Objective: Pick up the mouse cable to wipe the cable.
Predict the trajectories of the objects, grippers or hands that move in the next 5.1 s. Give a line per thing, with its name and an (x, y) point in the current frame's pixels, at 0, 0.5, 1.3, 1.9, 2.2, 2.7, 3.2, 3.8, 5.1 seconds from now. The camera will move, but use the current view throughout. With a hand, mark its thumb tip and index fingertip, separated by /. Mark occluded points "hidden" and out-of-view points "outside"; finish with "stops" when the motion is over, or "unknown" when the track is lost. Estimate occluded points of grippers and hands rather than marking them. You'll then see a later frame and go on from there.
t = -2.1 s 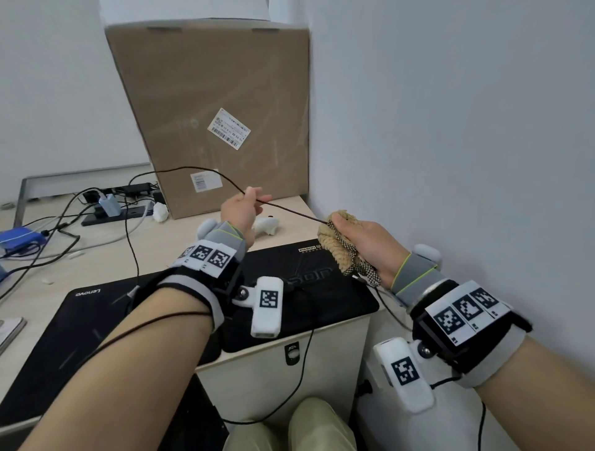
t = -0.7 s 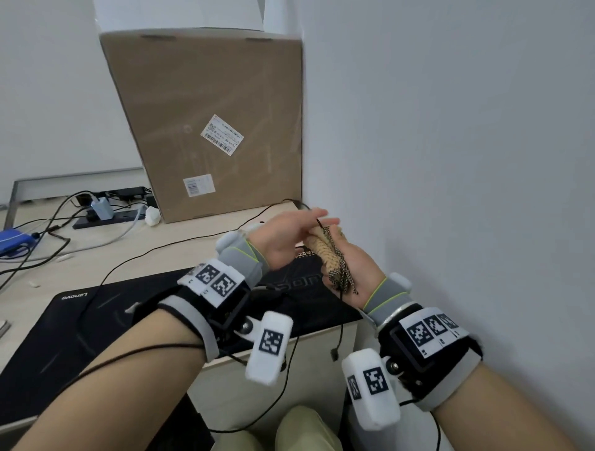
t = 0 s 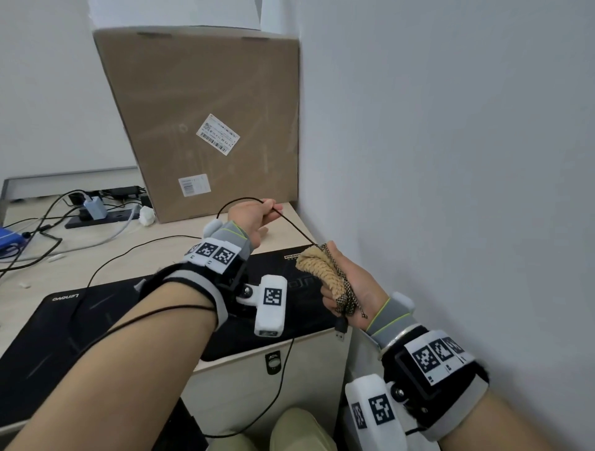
tan woven cloth: (324, 272) (307, 266) (298, 276) (296, 277) (302, 272) (326, 240) (267, 257) (299, 266) (333, 266)
black computer mouse: (247, 299) (247, 299) (247, 299) (247, 299) (247, 299) (247, 299) (247, 299) (247, 299) (258, 274)
black mouse cable: (251, 199) (248, 200) (232, 197) (224, 198) (216, 204) (220, 223) (206, 229) (204, 214) (265, 198)
left hand: (269, 201)/(276, 201) (292, 219)/(304, 228) (269, 208)/(283, 216) (258, 207)/(273, 215) (276, 221)/(286, 226) (264, 228)/(277, 234) (263, 235)/(274, 237) (256, 223)/(266, 232) (273, 280)/(250, 281)
right hand: (328, 238)/(317, 265) (312, 236)/(292, 247) (291, 264)/(286, 269) (295, 278)/(286, 276) (296, 262)/(294, 271) (330, 233)/(324, 241) (289, 274)/(268, 249) (285, 237)/(282, 249) (330, 246)/(338, 255)

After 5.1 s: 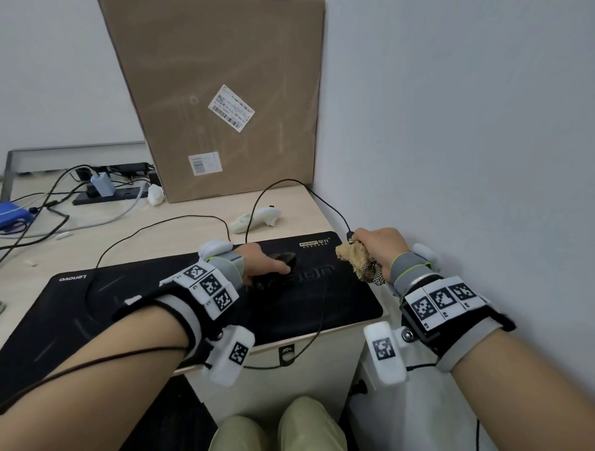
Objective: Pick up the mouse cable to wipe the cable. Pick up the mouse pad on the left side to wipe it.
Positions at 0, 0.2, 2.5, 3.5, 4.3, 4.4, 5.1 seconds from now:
tan woven cloth: (355, 259) (353, 256) (262, 255) (322, 215) (239, 241) (239, 245) (190, 282)
black computer mouse: (276, 266) (286, 263) hidden (304, 249) stops
black mouse cable: (284, 180) (286, 183) (208, 211) (299, 153) (317, 199) stops
left hand: (289, 270)/(264, 270) (306, 251)/(286, 257) (174, 261)/(172, 259) (277, 200)/(278, 195) (165, 275)/(173, 268) (167, 281)/(175, 273) (166, 289)/(172, 264)
right hand: (353, 236)/(361, 246) (349, 235)/(356, 242) (253, 241)/(260, 242) (320, 198)/(327, 195) (237, 240)/(234, 224) (239, 241)/(235, 224) (206, 295)/(206, 298)

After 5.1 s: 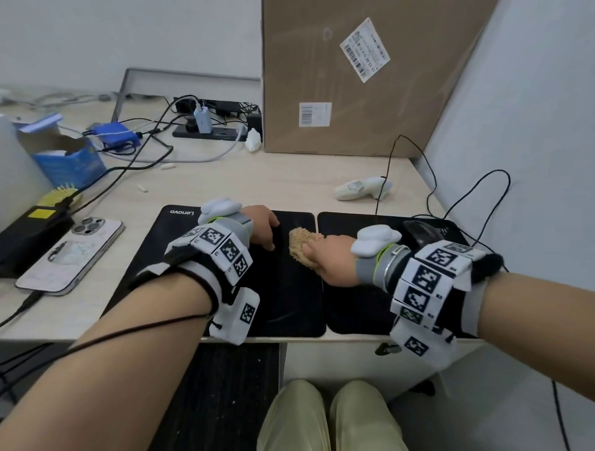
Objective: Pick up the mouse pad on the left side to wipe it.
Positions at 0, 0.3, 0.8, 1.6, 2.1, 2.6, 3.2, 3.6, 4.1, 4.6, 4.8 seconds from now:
tan woven cloth: (302, 245) (296, 220) (299, 264) (323, 210) (312, 259) (307, 255) (304, 205) (278, 256) (263, 265) (257, 212) (270, 253)
black Lenovo mouse pad: (242, 272) (242, 272) (242, 272) (242, 272) (242, 272) (230, 267) (234, 251) stops
left hand: (272, 246)/(275, 220) (272, 245)/(275, 220) (273, 246)/(274, 220) (271, 247)/(271, 219) (182, 244)/(171, 239) (141, 240)/(140, 233) (196, 222)/(202, 209) (230, 255)/(235, 225) (230, 258)/(235, 228) (218, 254)/(232, 224) (215, 244)/(226, 216)
right hand: (318, 263)/(317, 266) (312, 231)/(304, 223) (325, 278)/(295, 259) (329, 192)/(322, 209) (319, 244)/(315, 245) (310, 240)/(310, 236) (319, 200)/(306, 206) (298, 268)/(281, 263) (294, 270)/(261, 258) (278, 223)/(261, 213) (297, 269)/(265, 252)

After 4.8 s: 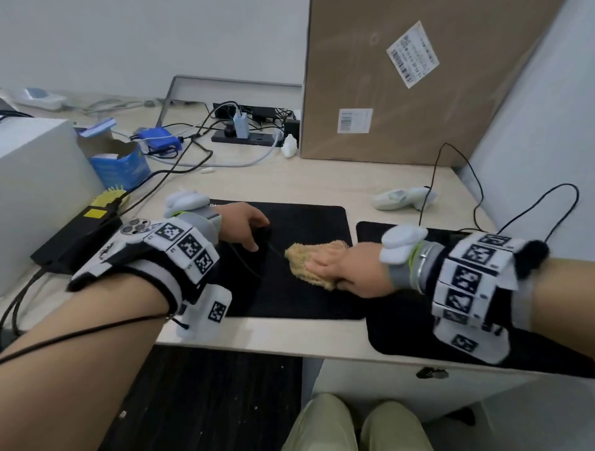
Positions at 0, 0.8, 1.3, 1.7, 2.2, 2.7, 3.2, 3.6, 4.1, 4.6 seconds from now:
tan woven cloth: (310, 262) (299, 205) (319, 303) (326, 277) (334, 260) (385, 250) (306, 267) (290, 206) (291, 254) (298, 216)
black Lenovo mouse pad: (270, 259) (270, 259) (270, 259) (270, 259) (269, 258) (296, 260) (291, 258) stops
left hand: (254, 249)/(265, 222) (257, 247)/(264, 212) (255, 247)/(254, 219) (227, 248)/(206, 235) (194, 247)/(196, 247) (224, 251)/(237, 242) (237, 241)/(240, 217) stops
right hand: (338, 281)/(304, 261) (313, 219)/(301, 200) (346, 324)/(314, 303) (333, 293)/(344, 276) (334, 257)/(339, 249) (385, 232)/(390, 229) (332, 292)/(304, 269) (307, 217)/(297, 210) (318, 262)/(288, 264) (329, 227)/(291, 221)

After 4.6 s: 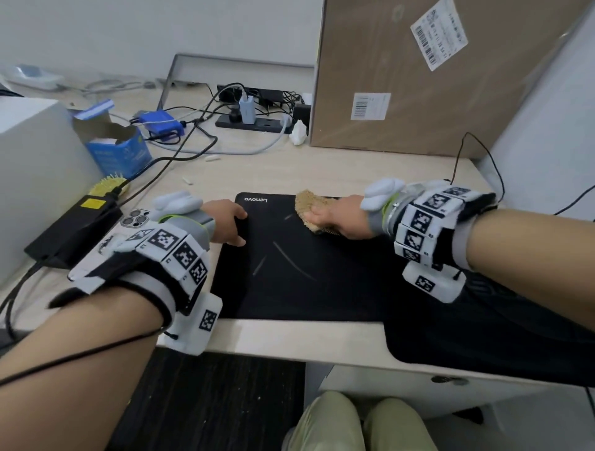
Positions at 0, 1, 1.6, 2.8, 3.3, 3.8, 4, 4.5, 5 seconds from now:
tan woven cloth: (310, 209) (275, 192) (280, 262) (261, 187) (248, 292) (229, 234) (248, 186) (248, 238) (372, 221)
left hand: (244, 240)/(243, 210) (244, 240)/(244, 210) (243, 240)/(244, 211) (230, 237)/(238, 195) (232, 234)/(231, 197) (205, 232)/(214, 204) (214, 231)/(212, 209) (222, 243)/(233, 241) (218, 251)/(231, 250)
right hand: (343, 221)/(302, 215) (304, 202)/(270, 191) (317, 267)/(269, 265) (280, 195)/(257, 188) (286, 307)/(231, 304) (255, 241)/(212, 234) (267, 196)/(243, 181) (269, 248)/(228, 231) (388, 247)/(364, 225)

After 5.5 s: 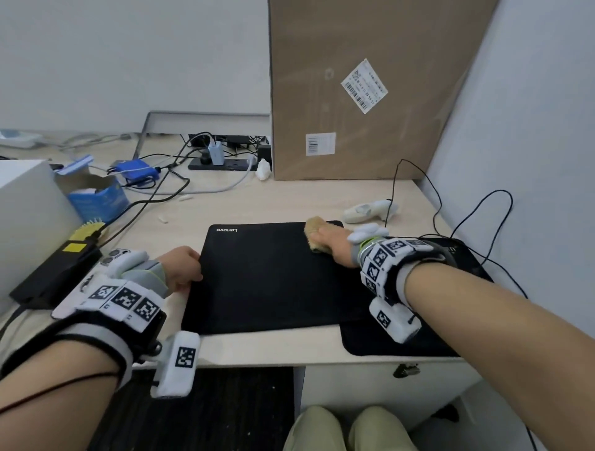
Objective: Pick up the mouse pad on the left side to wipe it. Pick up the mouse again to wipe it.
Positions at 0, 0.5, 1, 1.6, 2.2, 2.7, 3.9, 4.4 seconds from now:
tan woven cloth: (316, 233) (340, 241) (332, 250) (322, 270) (337, 240) (329, 226) (393, 260) (469, 237)
black Lenovo mouse pad: (272, 276) (273, 275) (255, 280) (241, 302) (267, 306) stops
black computer mouse: (435, 255) (435, 255) (435, 255) (435, 255) (435, 255) hidden hidden (407, 266)
left hand: (193, 280)/(204, 274) (194, 278)/(206, 271) (174, 261)/(190, 245) (153, 287)/(167, 269) (171, 273)/(171, 262) (327, 223)/(327, 222) (391, 186)/(403, 196) (437, 231)/(447, 239)
right hand: (331, 245)/(320, 235) (348, 241)/(351, 231) (332, 261)/(340, 253) (331, 275)/(337, 270) (345, 245)/(344, 240) (329, 241)/(341, 213) (392, 251)/(386, 253) (490, 205)/(483, 199)

